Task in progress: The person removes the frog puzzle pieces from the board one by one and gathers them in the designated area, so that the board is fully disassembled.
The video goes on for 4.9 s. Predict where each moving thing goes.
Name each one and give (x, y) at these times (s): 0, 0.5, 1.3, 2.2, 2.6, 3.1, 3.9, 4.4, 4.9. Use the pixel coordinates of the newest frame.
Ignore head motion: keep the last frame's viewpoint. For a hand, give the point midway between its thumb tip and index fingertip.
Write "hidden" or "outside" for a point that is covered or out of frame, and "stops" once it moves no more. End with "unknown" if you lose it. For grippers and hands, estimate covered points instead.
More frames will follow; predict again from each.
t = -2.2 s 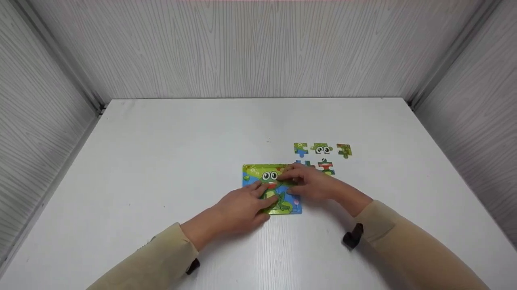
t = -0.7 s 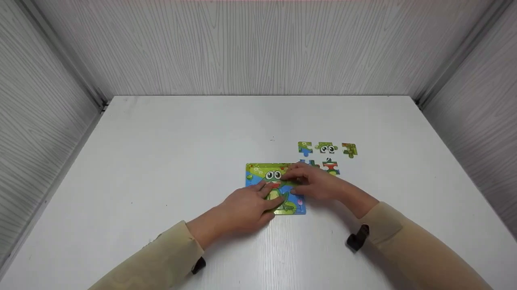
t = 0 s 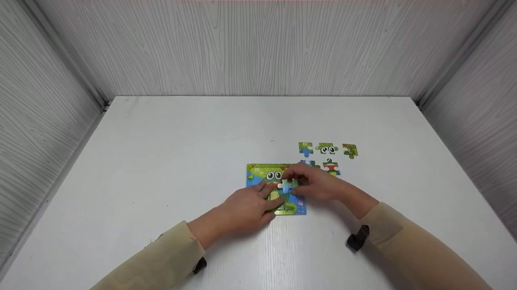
green and blue puzzle piece with red tab: (288, 185) (289, 187) (290, 187) (292, 180) (309, 167) (330, 161) (349, 161) (354, 166) (354, 168)
right hand: (283, 182) (283, 184) (282, 182) (288, 171) (305, 162) (327, 156) (346, 157) (351, 162) (353, 164)

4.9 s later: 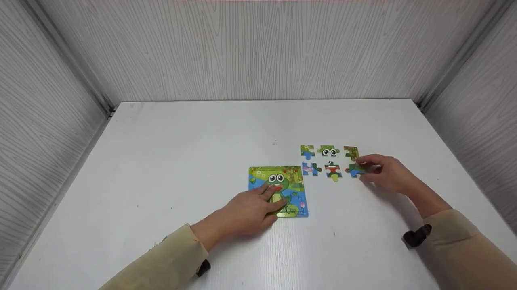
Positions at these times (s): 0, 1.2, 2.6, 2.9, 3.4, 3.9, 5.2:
left hand: (280, 203) (280, 203) (278, 200) (270, 195) (250, 197) (249, 197) unknown
right hand: (355, 166) (358, 164) (304, 179) (294, 183) (273, 187) (263, 194) (260, 196)

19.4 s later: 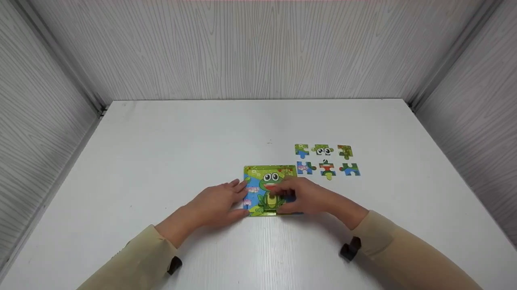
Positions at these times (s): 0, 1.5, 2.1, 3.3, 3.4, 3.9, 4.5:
frog belly puzzle piece: (272, 201) (318, 185) (334, 190) (333, 192) (333, 192) (332, 192) hidden
right hand: (270, 200) (315, 181) (332, 187) (331, 189) (331, 188) (325, 181) (293, 189)

